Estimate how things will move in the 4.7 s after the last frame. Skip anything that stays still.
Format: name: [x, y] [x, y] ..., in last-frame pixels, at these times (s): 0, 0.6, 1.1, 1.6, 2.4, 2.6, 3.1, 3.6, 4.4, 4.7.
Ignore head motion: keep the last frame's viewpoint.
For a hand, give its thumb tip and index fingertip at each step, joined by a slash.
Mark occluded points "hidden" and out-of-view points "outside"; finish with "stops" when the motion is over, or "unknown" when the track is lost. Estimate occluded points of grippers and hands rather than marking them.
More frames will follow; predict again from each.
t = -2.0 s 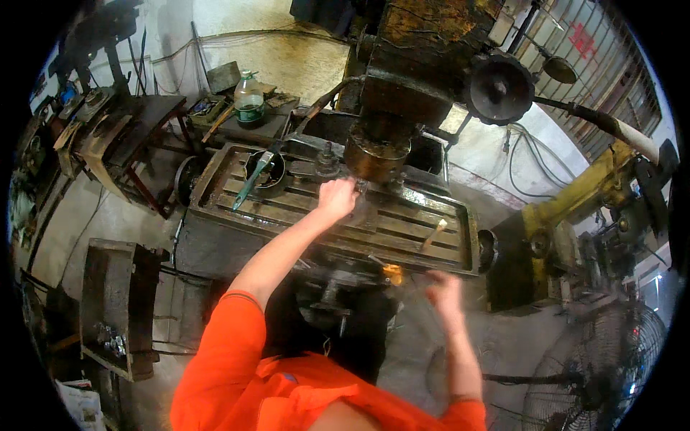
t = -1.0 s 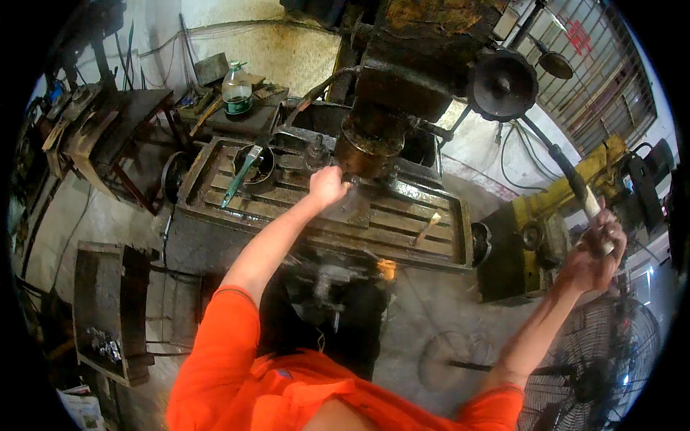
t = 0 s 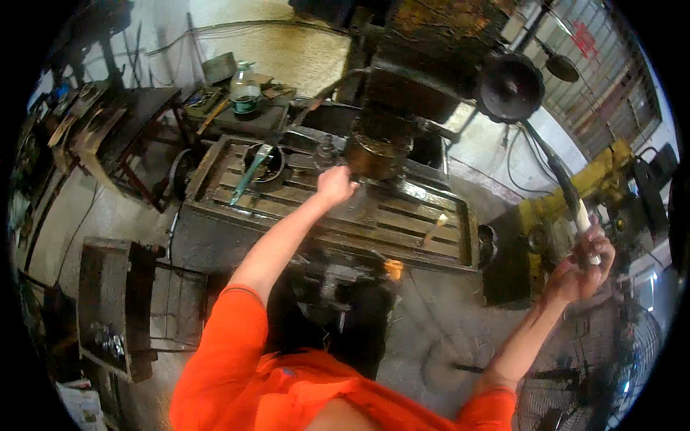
long feed lever with white and black wrapped handle: [569, 192] [562, 182] [564, 188] [558, 195] [541, 205] [538, 207] [531, 202] [539, 198] [557, 186] [568, 178]
green-handled paintbrush: [251, 173] [254, 162] [321, 179] [340, 186] [347, 202] [346, 201] [344, 200] [343, 202] [341, 197] [345, 195]
left hand: [357, 185]/[342, 180] [250, 183]/[246, 167] [310, 188]/[308, 190] [331, 188]/[331, 185] [331, 210]/[332, 211] [328, 209]/[328, 211] [328, 211]/[326, 205] [322, 212]/[319, 201] [319, 208]/[314, 197] [328, 209]/[323, 195]
right hand: [597, 268]/[593, 248] [595, 259]/[592, 240] [595, 262]/[591, 243] [585, 272]/[577, 257] [559, 279]/[552, 269] [552, 279]/[546, 272] [545, 283]/[537, 273] [564, 286]/[554, 262] [589, 275]/[594, 233] [604, 269]/[595, 247]

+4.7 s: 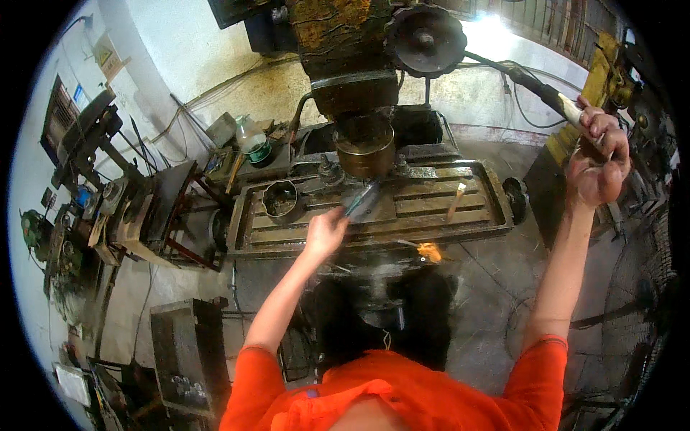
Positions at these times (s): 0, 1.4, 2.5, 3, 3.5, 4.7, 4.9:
long feed lever with white and black wrapped handle: [543, 92] hidden [548, 8] stops
green-handled paintbrush: [357, 201] [275, 194] [270, 214] stops
orange air blow gun: [429, 251] [429, 251] [429, 251] [425, 250] [400, 271] [404, 244] [407, 242]
small metal workpiece: hidden hidden [372, 186] [368, 186] [315, 224] [343, 228] [349, 225]
left hand: [346, 219]/[339, 209] [271, 220]/[266, 206] [377, 189]/[363, 195] [375, 195]/[361, 194] [313, 227]/[306, 221] [340, 239]/[336, 220] [348, 236]/[343, 216]

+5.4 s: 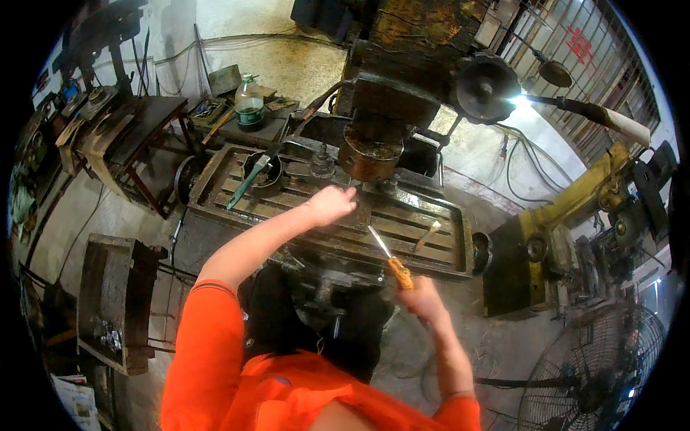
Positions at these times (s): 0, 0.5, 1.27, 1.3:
long feed lever with white and black wrapped handle: [595, 113] [595, 113] [594, 127] [589, 138]
left hand: [338, 209]/[345, 203] [349, 209]/[336, 203] [355, 195]/[341, 187] [355, 195]/[340, 187]
right hand: [403, 292]/[405, 291] [390, 280]/[391, 275] [647, 192]/[642, 150] [642, 203]/[638, 162]

